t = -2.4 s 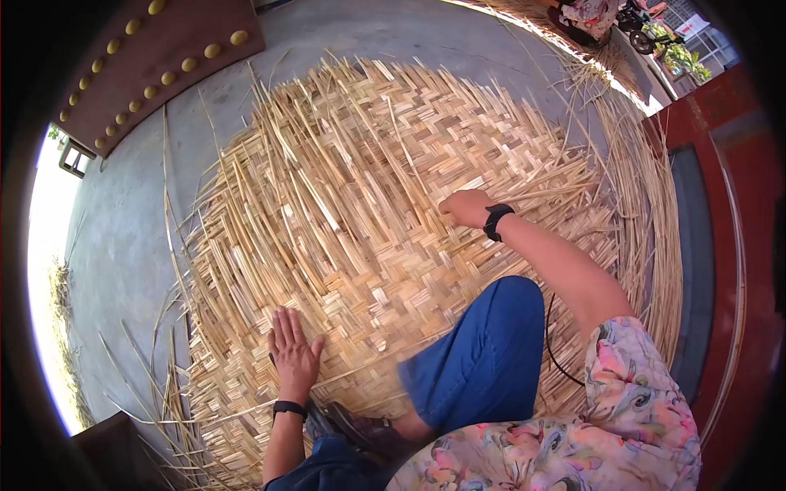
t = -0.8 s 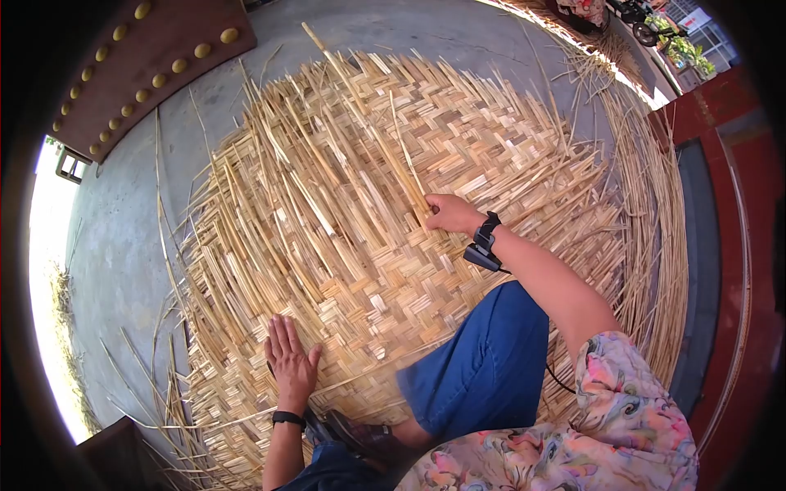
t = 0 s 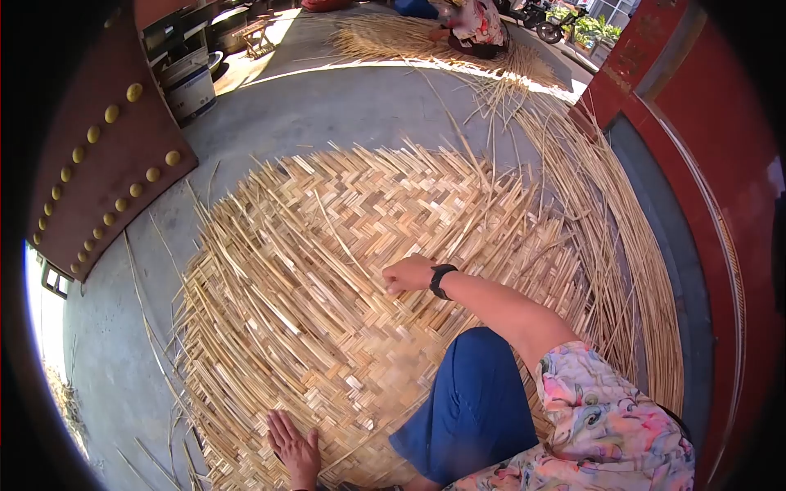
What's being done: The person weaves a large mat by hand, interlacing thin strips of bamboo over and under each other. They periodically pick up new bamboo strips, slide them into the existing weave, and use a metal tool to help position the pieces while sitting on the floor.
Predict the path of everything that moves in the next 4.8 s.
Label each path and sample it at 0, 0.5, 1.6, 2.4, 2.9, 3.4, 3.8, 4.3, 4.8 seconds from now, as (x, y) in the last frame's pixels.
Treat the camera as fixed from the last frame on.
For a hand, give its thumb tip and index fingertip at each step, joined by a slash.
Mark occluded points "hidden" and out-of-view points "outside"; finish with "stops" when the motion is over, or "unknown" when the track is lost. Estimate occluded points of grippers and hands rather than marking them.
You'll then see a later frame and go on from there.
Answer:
long thin bamboo strip: hidden hidden (553, 279) (599, 269) (531, 412) hidden outside outside (353, 477)
right hand: (391, 292)/(395, 286) (401, 296)/(405, 283) (580, 282)/(578, 273) (583, 316)/(585, 314) outside unknown

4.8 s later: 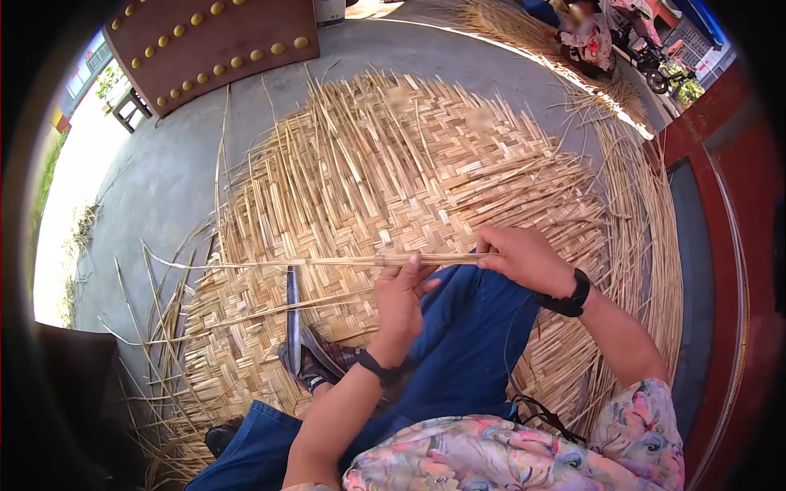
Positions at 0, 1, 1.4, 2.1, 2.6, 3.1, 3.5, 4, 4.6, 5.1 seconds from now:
long thin bamboo strip: (356, 260) (484, 102) (460, 168) (431, 120) (495, 134) (444, 130) (420, 120) (421, 117) (410, 164) (379, 192)
left hand: (412, 253)/(415, 250) (495, 107)/(433, 56) (452, 189)/(465, 196) (351, 93)/(371, 95) (373, 159)/(366, 166) (389, 172)/(382, 171) (396, 174)/(389, 173) (390, 128)/(402, 136) (397, 146)/(400, 146) (357, 197)/(353, 195)
right hand: (484, 263)/(490, 252) (510, 224)/(513, 224) (497, 241)/(491, 235) (512, 196)/(505, 185) (494, 188)/(485, 185) (456, 158)/(453, 159) (419, 159)/(424, 154) (425, 172)/(418, 165) (429, 172)/(418, 173) (444, 180)/(446, 176)

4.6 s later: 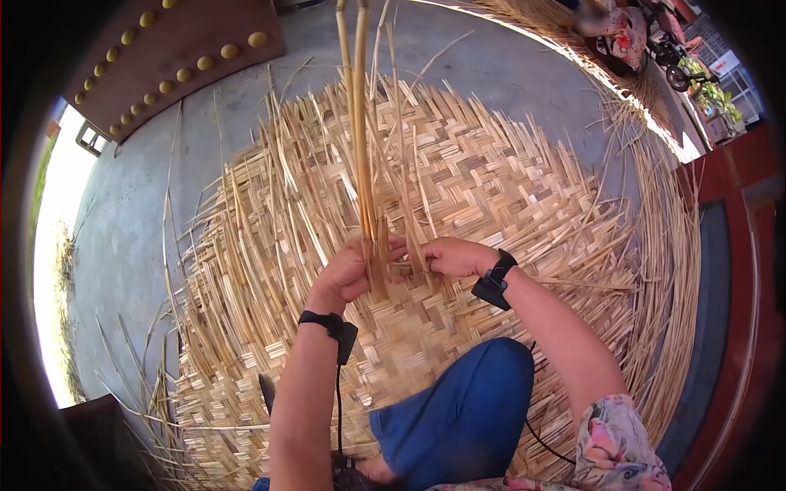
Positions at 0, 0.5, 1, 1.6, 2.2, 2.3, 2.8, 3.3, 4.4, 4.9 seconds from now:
long thin bamboo strip: (403, 260) (360, 301) (345, 319) (383, 302) (300, 327) (307, 247) (420, 239) (408, 224) (275, 343) (243, 365)
left hand: (381, 242)/(387, 234) (330, 310)/(325, 306) (298, 331)/(296, 322) (342, 316)/(341, 309) (280, 322)/(292, 314) (299, 313)/(320, 302) (317, 284)/(317, 271) (319, 282)/(317, 273) (207, 340)/(223, 342) (259, 316)/(264, 313)
right hand: (431, 267)/(414, 264) (451, 275)/(454, 267) (447, 274)/(456, 267) (476, 259)/(481, 254) (411, 292)/(403, 275) (361, 321)/(357, 307) (368, 323)/(370, 310) (372, 323)/(369, 314) (381, 322)/(359, 310) (288, 334)/(279, 318)

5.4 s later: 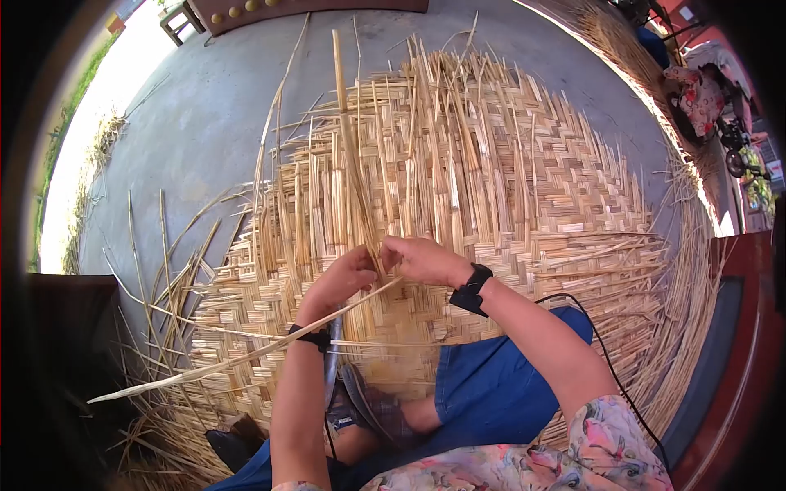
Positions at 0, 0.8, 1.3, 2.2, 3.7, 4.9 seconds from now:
long thin bamboo strip: (301, 333) (340, 345) (332, 357) (321, 281) (322, 255) (292, 307)
left hand: (379, 271)/(378, 262) (357, 254)/(360, 249) (349, 261)/(352, 260) (400, 237)/(397, 228) (354, 250)/(353, 246) (337, 216)/(336, 206)
right hand: (400, 265)/(388, 257) (392, 285)/(398, 267) (386, 269)/(397, 271) (442, 240)/(443, 236) (456, 268)/(436, 240) (373, 256)/(375, 253)

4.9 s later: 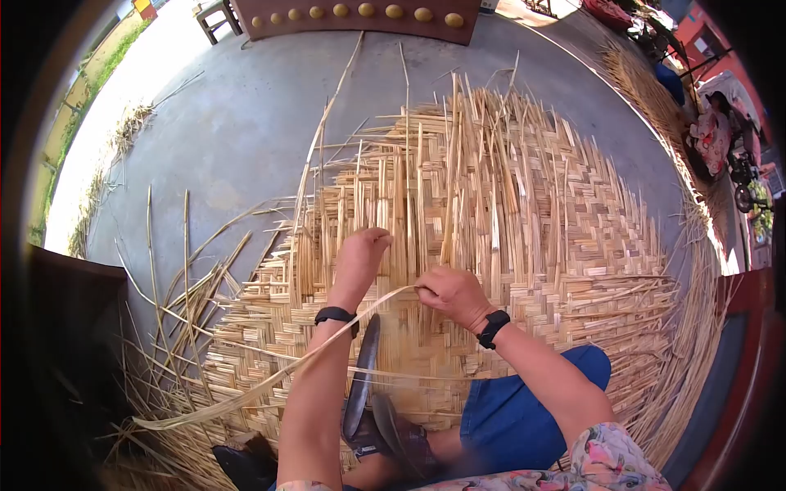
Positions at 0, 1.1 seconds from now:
long thin bamboo strip: (334, 335) (337, 204)
left hand: (385, 247)/(383, 237) (395, 264)/(398, 252)
right hand: (422, 291)/(423, 288) (416, 248)/(428, 241)

